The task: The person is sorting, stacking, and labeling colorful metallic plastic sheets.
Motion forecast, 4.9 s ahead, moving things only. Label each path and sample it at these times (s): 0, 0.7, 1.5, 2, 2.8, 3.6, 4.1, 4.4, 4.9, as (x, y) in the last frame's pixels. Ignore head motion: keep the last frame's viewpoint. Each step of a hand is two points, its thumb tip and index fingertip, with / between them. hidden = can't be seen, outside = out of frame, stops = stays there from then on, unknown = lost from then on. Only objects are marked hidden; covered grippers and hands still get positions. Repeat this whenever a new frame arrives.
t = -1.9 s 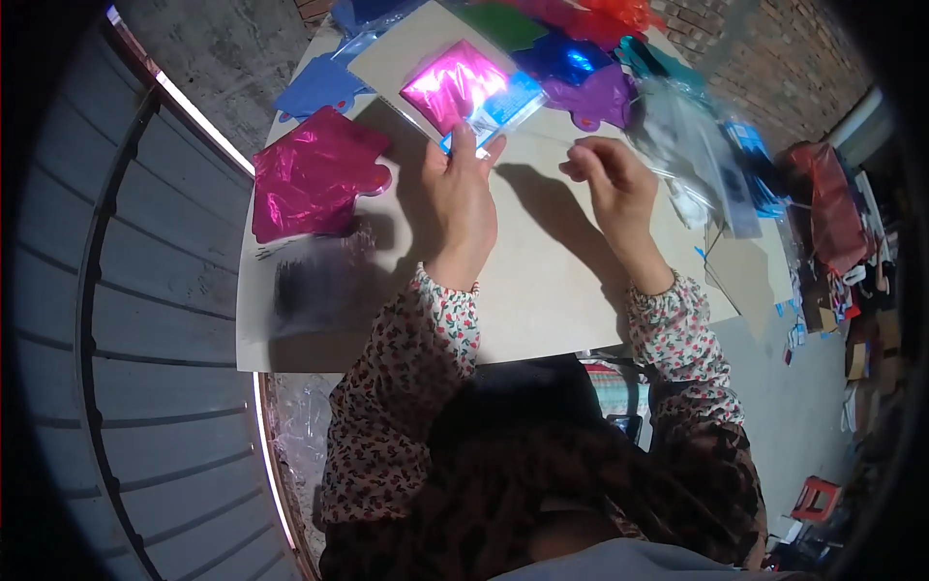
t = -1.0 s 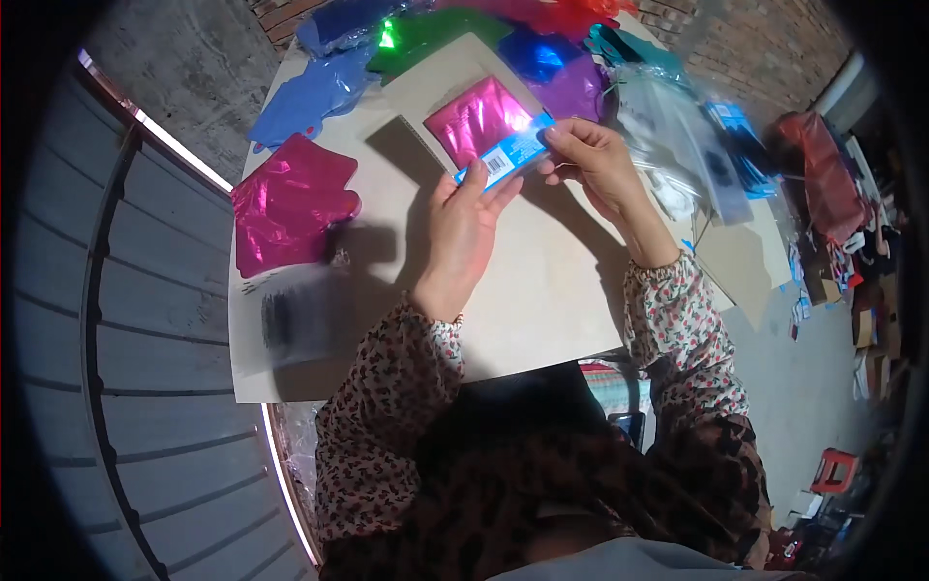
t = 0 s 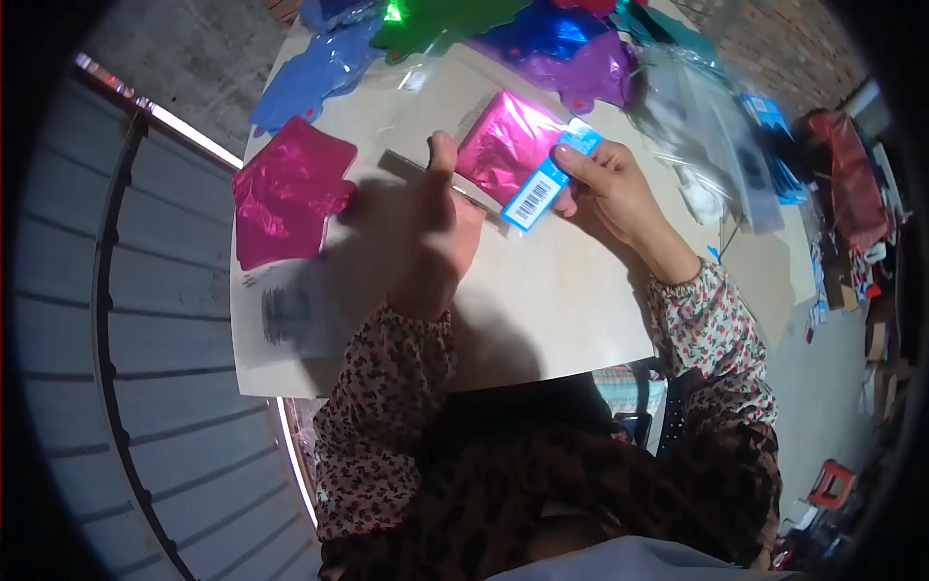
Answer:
clear packet with pink foil, card and blue label: (501, 139) (503, 135) (506, 174) (509, 180) (511, 163) (520, 146) stops
left hand: (460, 141)/(492, 131) (385, 130)/(439, 104) (414, 131)/(425, 135) (414, 128)/(426, 137) (421, 138)/(425, 139) (421, 122)/(460, 132) (423, 135)/(434, 133) (426, 136)/(436, 135) (426, 141)/(443, 131)
right hand: (559, 152)/(555, 183) (558, 153)/(550, 168) (559, 172)/(562, 182) (562, 173)/(562, 182) (563, 159)/(572, 173) (579, 149)/(575, 156) (576, 146)/(570, 148) (576, 147)/(571, 152) (575, 148)/(572, 156)

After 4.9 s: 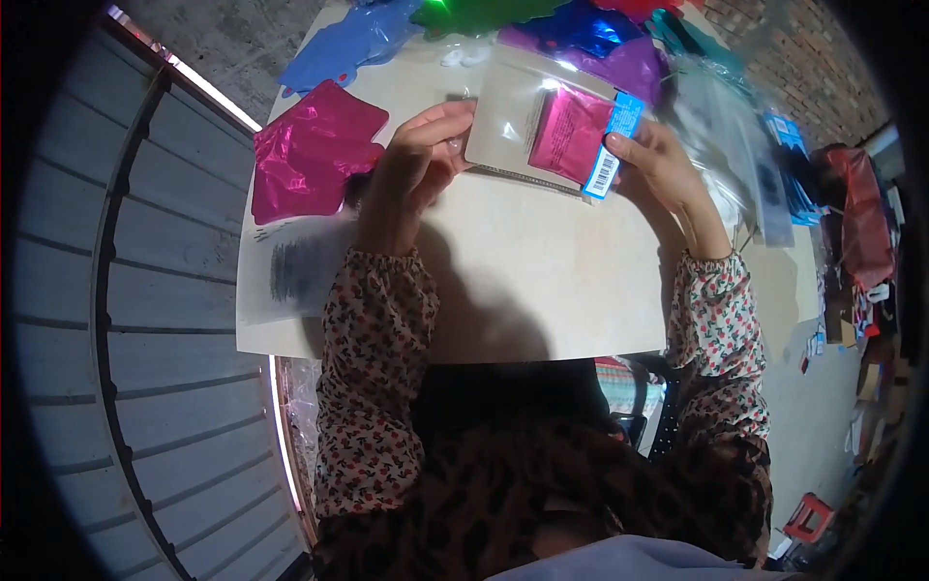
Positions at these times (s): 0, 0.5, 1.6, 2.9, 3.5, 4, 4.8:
clear packet with pink foil, card and blue label: (555, 125) (547, 111) (518, 101) (514, 77) (521, 182) (524, 222) (514, 227)
left hand: (463, 112)/(479, 106) (469, 95)/(489, 92) (529, 122)/(524, 99) (545, 132)/(551, 131) (500, 222)/(479, 178) (550, 266)/(562, 228) (551, 265)/(562, 230)
right hand: (606, 138)/(601, 147) (602, 132)/(595, 144) (575, 145)/(567, 152) (574, 142)/(563, 145) (576, 215)/(570, 202) (628, 265)/(626, 252) (598, 280)/(599, 271)

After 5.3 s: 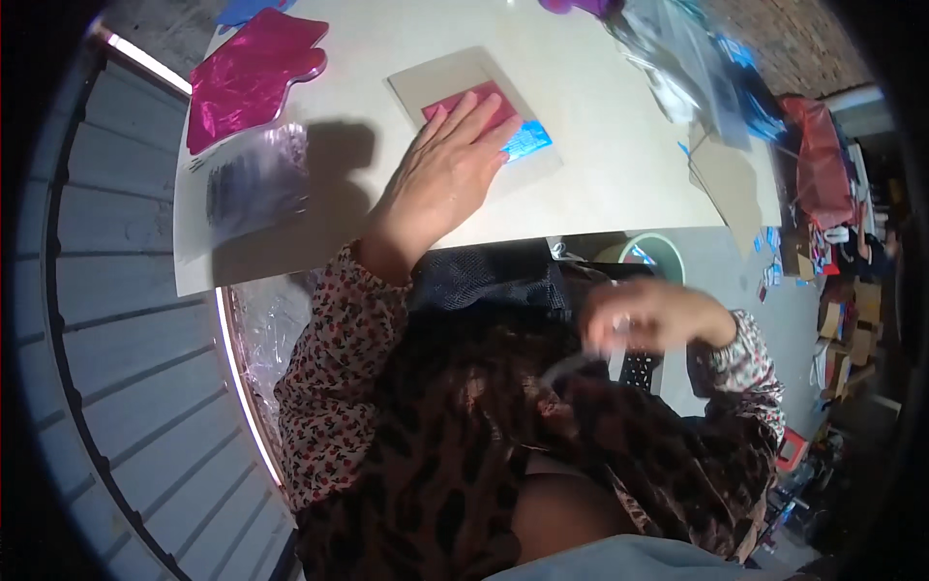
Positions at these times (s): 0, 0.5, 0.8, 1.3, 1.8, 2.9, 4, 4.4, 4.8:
clear packet with pink foil, card and blue label: (472, 116) (476, 133) (484, 162) (478, 166) (466, 164) hidden hidden hidden hidden
left hand: (508, 152)/(517, 117) (474, 238)/(481, 195) (468, 251)/(473, 238) (448, 234)/(449, 224) (448, 238)/(457, 216) (518, 305)/(532, 301) (367, 269)/(365, 258) (349, 271)/(348, 259) (342, 270)/(338, 258)
right hand: (612, 342)/(604, 336) (606, 228)/(603, 219) (612, 236)/(610, 228) (613, 254)/(615, 235) (554, 254)/(548, 198) (686, 298)/(690, 301) (628, 225)/(631, 215) (665, 213)/(663, 201) (684, 119)/(690, 107)

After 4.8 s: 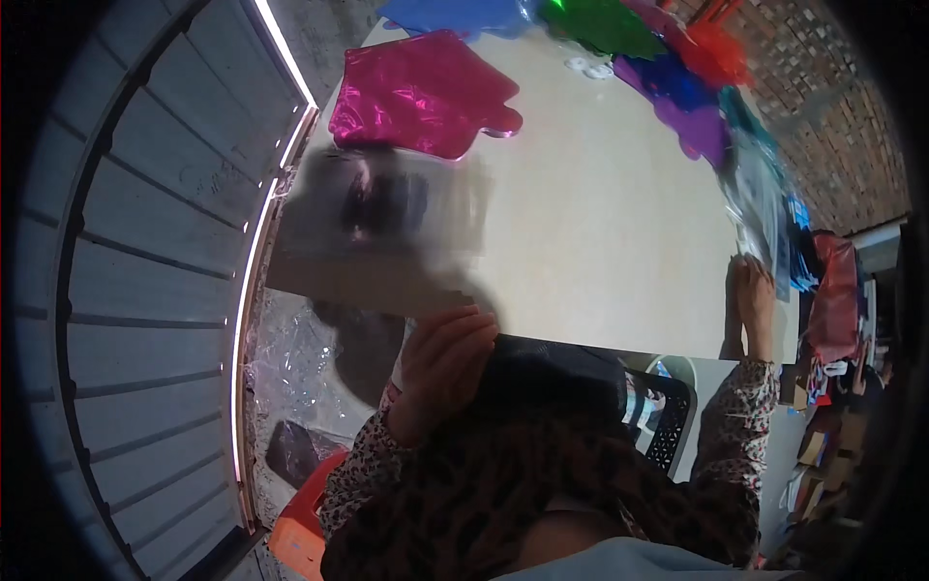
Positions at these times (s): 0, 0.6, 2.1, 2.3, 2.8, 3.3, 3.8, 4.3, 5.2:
pink foil balloon sheet: (418, 96) (404, 96) (609, 245) (592, 222) stops
light blue foil balloon sheet: (447, 13) (447, 13) (447, 13) (447, 13) (448, 9) (448, 6) (514, 74) (647, 246) (585, 184)
left hand: (488, 339)/(492, 328) (466, 300)/(470, 285) (419, 117)/(414, 94) (408, 81)/(406, 62) (414, 30)/(408, 22) (429, 22)/(427, 15) (449, 35)/(438, 26) (458, 11)/(446, 1) (458, 33)/(448, 20)
right hand: (741, 265)/(747, 254) (435, 103)/(446, 83) (622, 281)/(624, 229) (560, 108)/(563, 81) (445, 24)/(456, 21) (450, 12)/(458, 15) (600, 91)/(599, 82) (661, 240)/(653, 214) (599, 31)/(604, 26)

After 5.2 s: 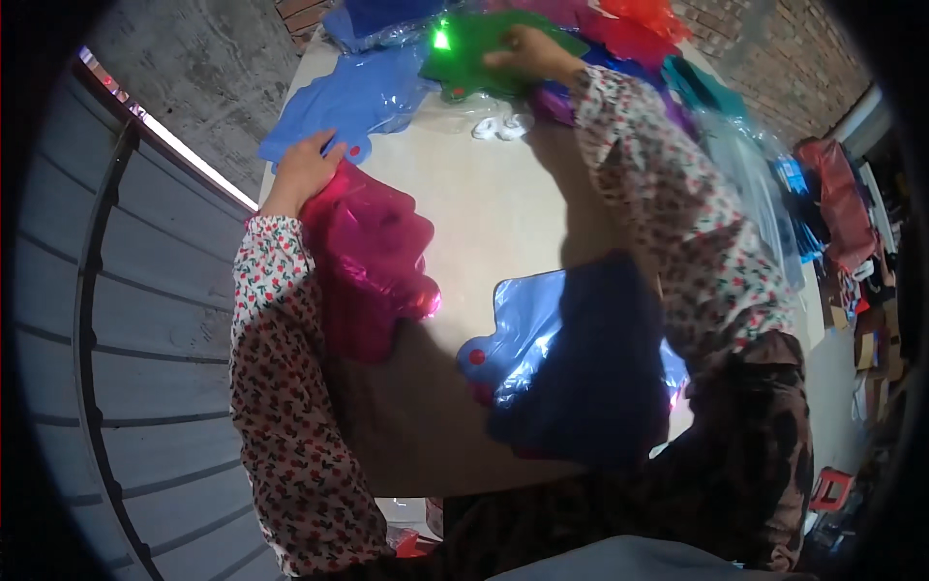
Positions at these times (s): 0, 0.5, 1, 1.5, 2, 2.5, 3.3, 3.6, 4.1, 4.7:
green foil balloon sheet: (486, 52) (492, 41) (640, 256) (599, 329) stops
dark blue foil balloon sheet: (624, 70) (624, 70) (624, 70) (624, 70) (587, 85) (615, 78) (642, 344) stops
light purple foil balloon sheet: (639, 135) (639, 135) (639, 135) (639, 135) (639, 135) (639, 135) (639, 135) (636, 139) (628, 120) (630, 118)
left hand: (341, 142)/(328, 127) (464, 93)/(461, 77) (467, 100)/(456, 87) (466, 106)/(456, 85) (560, 107)/(559, 78) (575, 128)/(568, 102) (577, 121)/(568, 97) (587, 116)/(584, 98) (627, 149)/(625, 142) (626, 137)/(619, 132)
right hand: (493, 60)/(497, 50) (479, 60)/(487, 60) (637, 333)/(641, 318) (594, 84)/(598, 70) (574, 73)/(579, 72) (672, 22)/(663, 19) (630, 137)/(631, 130) (614, 126)/(618, 128) (627, 114)/(623, 110) (628, 98)/(625, 108)

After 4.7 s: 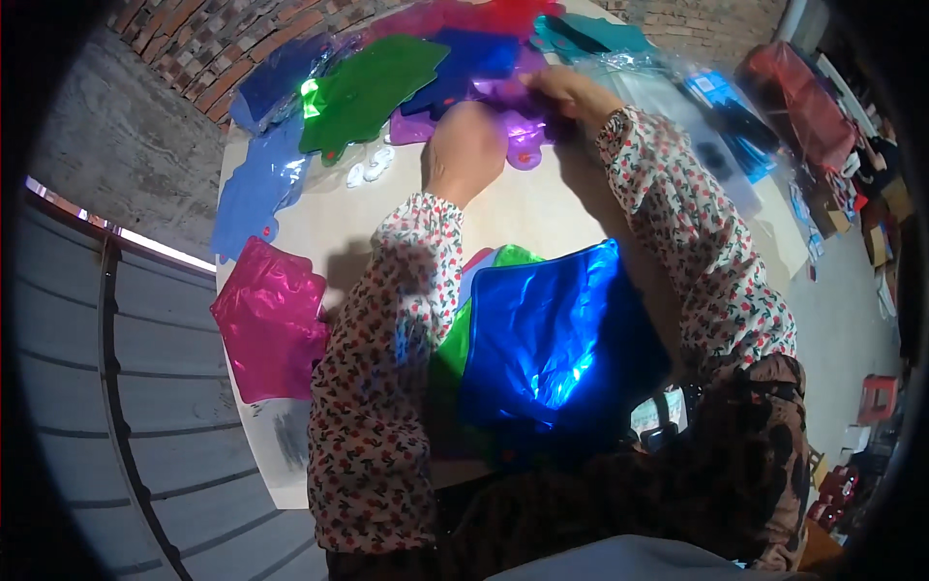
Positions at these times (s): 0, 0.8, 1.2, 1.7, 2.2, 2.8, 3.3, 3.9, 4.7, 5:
light purple foil balloon sheet: (511, 99) (497, 153) (585, 347) (556, 316) stops
magenta foil balloon sheet: hidden hidden hidden (427, 15) (448, 13) (479, 6) outside (378, 73) (344, 203) (174, 304)
magenta foil balloon sheet: hidden hidden hidden hidden hidden hidden hidden (420, 70) (452, 132) outside
left hand: (491, 126)/(482, 124) (466, 132)/(477, 122) (503, 131)/(486, 109) (494, 138)/(478, 114) (508, 137)/(490, 112) (515, 136)/(497, 110) (512, 123)/(486, 93) (344, 116)/(355, 105) (296, 200)/(293, 157) (163, 310)/(151, 290)
right hand: (505, 78)/(509, 89) (543, 181)/(550, 174) (543, 411)/(549, 396) (494, 48)/(497, 44) (492, 31)/(496, 25) (504, 4)/(511, 7) outside (460, 43)/(455, 10) (410, 63)/(420, 80) outside

